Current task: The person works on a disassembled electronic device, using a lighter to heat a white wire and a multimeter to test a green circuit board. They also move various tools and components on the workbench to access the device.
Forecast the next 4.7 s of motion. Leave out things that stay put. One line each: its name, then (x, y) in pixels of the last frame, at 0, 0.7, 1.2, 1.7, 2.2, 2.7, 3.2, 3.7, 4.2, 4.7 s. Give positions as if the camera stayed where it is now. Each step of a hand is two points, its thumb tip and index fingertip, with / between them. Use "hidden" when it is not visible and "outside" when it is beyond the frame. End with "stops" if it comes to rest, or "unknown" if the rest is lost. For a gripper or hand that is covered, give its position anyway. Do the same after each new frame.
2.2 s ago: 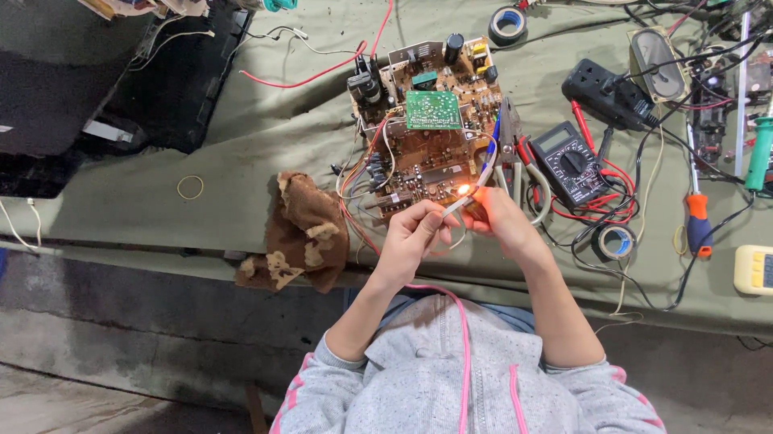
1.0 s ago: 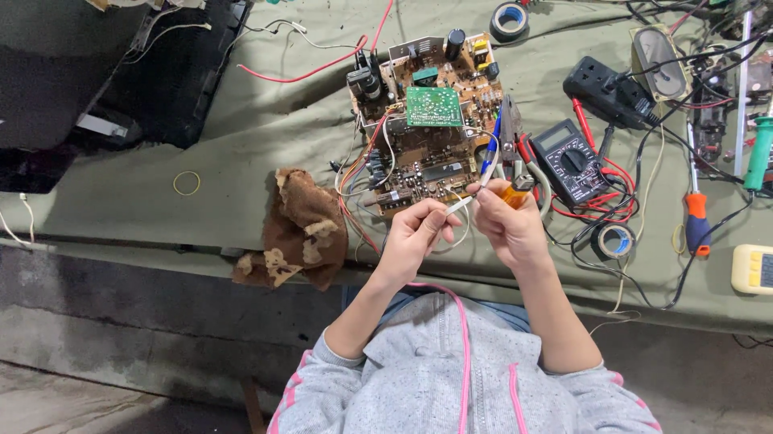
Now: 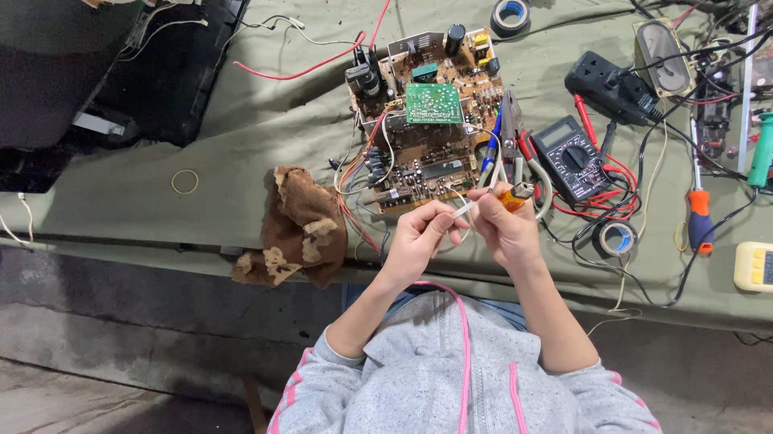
orange lighter: (515, 198) (501, 202) (485, 221) (482, 217) (486, 212) (495, 213) (507, 201) (528, 193) (516, 201) (505, 202)
left hand: (452, 214)/(464, 224) (441, 207)/(454, 217) (443, 209)/(456, 220) (443, 209)/(456, 222) (445, 211)/(456, 223) (443, 211)/(455, 223) (447, 213)/(458, 225) (461, 220)/(471, 231) (462, 219)/(471, 233) (467, 223)/(474, 236)
right hand: (483, 194)/(476, 194) (523, 177)/(479, 212) (490, 196)/(469, 234) (484, 196)/(461, 233) (487, 187)/(467, 223) (491, 193)/(472, 230) (515, 183)/(482, 201) (499, 193)/(505, 205) (483, 207)/(481, 206) (479, 211)/(477, 207)

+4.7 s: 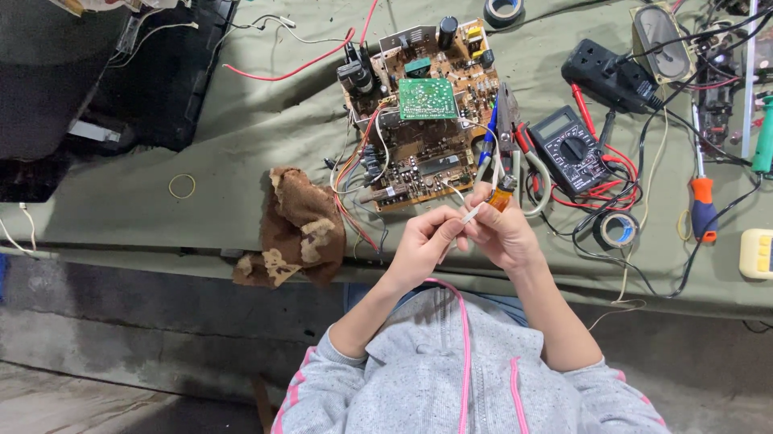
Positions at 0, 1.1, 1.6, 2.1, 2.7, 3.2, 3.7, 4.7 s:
orange lighter: (500, 197) (500, 239) (511, 242) (511, 246) (515, 245) (507, 248) (490, 255) (467, 257)
white wire: (472, 213) (491, 192) (489, 192) (489, 200) (485, 204) (482, 205) (479, 201) (449, 188)
left hand: (462, 219)/(469, 232) (489, 185)/(492, 176) (466, 185)/(480, 174) (478, 206)/(494, 199) (477, 210)/(498, 206) (470, 214)/(481, 210) (473, 206)/(486, 194) (446, 198)/(453, 201)
right hand: (473, 206)/(472, 202) (465, 230)/(467, 240) (478, 229)/(486, 245) (474, 233)/(482, 251) (474, 238)/(475, 252) (470, 236)/(473, 253) (467, 234)/(477, 251) (443, 244)/(452, 254)

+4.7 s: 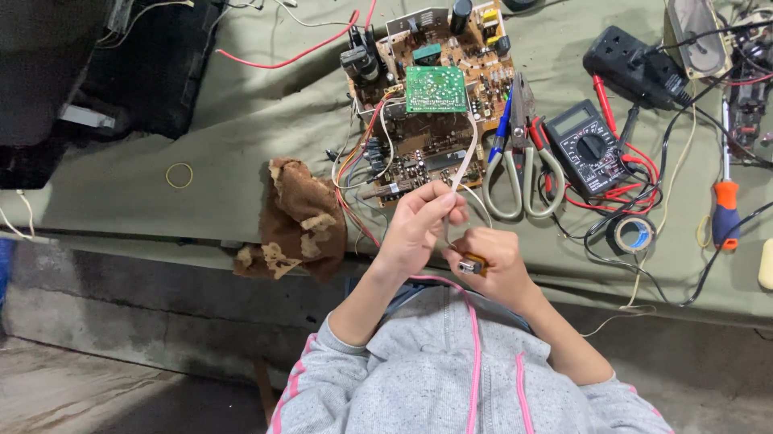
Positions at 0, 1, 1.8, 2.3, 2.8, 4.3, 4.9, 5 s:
orange lighter: (472, 263) (490, 104) (486, 114) (482, 134) (534, 97) (546, 85) stops
white wire: (455, 190) (458, 201) (453, 227) stops
green circuit board: (435, 90) (433, 94) (443, 91) (437, 115) stops
black multimeter: (587, 147) (587, 147) (587, 147) (587, 147) (587, 147) (574, 135) (585, 152) (585, 153)
left hand: (452, 198)/(459, 201) (457, 227)/(451, 217) (452, 124)/(427, 74) (452, 142)/(412, 86) (449, 146)/(413, 99) (453, 154)/(411, 123) stops
right hand: (447, 248)/(456, 258) (455, 108)/(463, 106) (476, 103)/(474, 114) (471, 125)/(472, 136) (534, 108)/(558, 70) (586, 141)/(595, 149) (605, 154)/(631, 131) (603, 158)/(635, 130)

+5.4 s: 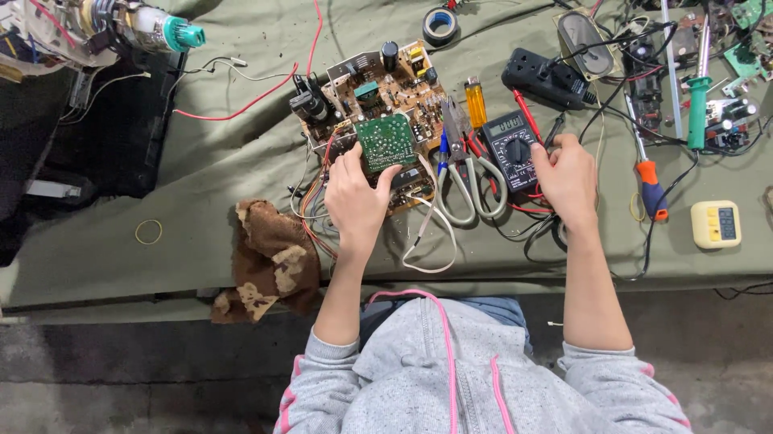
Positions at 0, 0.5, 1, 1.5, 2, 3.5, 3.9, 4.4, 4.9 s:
black multimeter: (516, 152) (514, 144) (514, 144) (514, 144) (514, 144) (514, 144) (514, 144) (511, 141) (508, 139)
red multimeter probe: (527, 113) (544, 119) (537, 122) stops
grey-handled scissors: (460, 156) (460, 156) (460, 156) (455, 162) (556, 168) (698, 120) (671, 120) stops
red-handled pliers: (475, 147) (475, 147) (475, 147) (474, 148) (509, 171) (733, 124) stops
blue tester screwdriver: (443, 145) (443, 145) (443, 145) (443, 145) (443, 145) (443, 145) (443, 145) (479, 93) (461, 74)
right hand: (535, 148)/(548, 148) (554, 141)/(561, 153) (467, 189)/(480, 166) (457, 184)/(477, 184) (530, 215)/(532, 196) (679, 147)/(707, 149) (456, 162)/(461, 143) (476, 124)/(485, 115) (490, 170)/(548, 110)

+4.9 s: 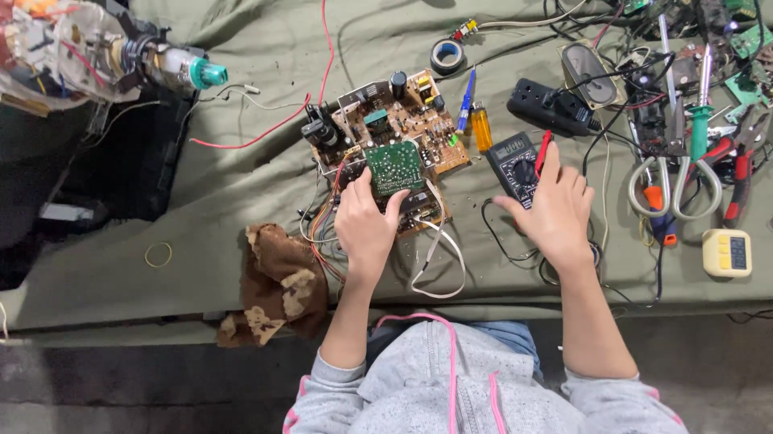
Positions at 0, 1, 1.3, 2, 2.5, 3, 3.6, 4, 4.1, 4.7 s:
black multimeter: (516, 168) (486, 201) (465, 205) stops
red multimeter probe: (543, 149) (518, 168) (516, 170) (542, 166) (415, 233) (367, 236) (241, 290) (296, 230) (308, 214) (333, 225)
black multimeter probe: hidden (524, 178) (522, 179) (548, 200) (444, 262) (462, 246) (712, 195) (516, 203) (483, 189) (441, 168)
left hand: (409, 192)/(367, 172) (406, 188)/(364, 161) (403, 197)/(368, 170) (392, 199)/(350, 170) (411, 246)/(418, 227) (389, 245)/(387, 238) (233, 348)/(249, 309) (274, 244)/(282, 237) (295, 225)/(299, 218) (337, 238)/(343, 231)
right hand: (499, 198)/(555, 141) (452, 224)/(515, 169) (527, 197)/(525, 181) (531, 165)/(535, 156) (415, 248)/(415, 240) (440, 215)/(442, 213) (699, 158)/(697, 157) (484, 179)/(490, 182) (466, 167)/(451, 167) (404, 158)/(415, 146)

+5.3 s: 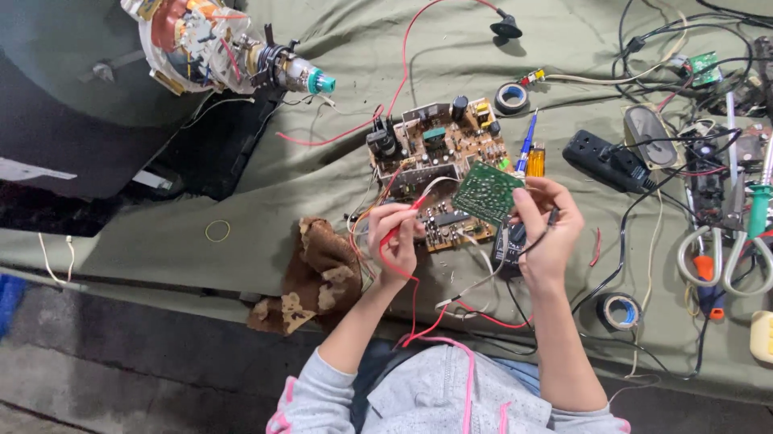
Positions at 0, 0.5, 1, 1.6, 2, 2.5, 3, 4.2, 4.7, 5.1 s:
green circuit board: (487, 193) (487, 204) (450, 210) (450, 205) stops
red multimeter probe: (407, 213) (372, 212) (415, 212) (418, 198) (415, 188) (417, 189) stops
black multimeter probe: (550, 219) (549, 217) (491, 204) (480, 213) (477, 217) (472, 218) (471, 218) (467, 221) stops
left hand: (407, 218)/(414, 212) (356, 224)/(376, 213) (426, 209)/(427, 205) (433, 194)/(430, 193) (426, 186)/(424, 187) (429, 187)/(426, 187) stops
right hand: (516, 189)/(528, 180) (510, 195)/(521, 184) (467, 188)/(478, 178) (460, 193)/(472, 199) (462, 195)/(472, 207) (456, 195)/(464, 207) (456, 194)/(464, 208) (451, 197)/(460, 211) stops

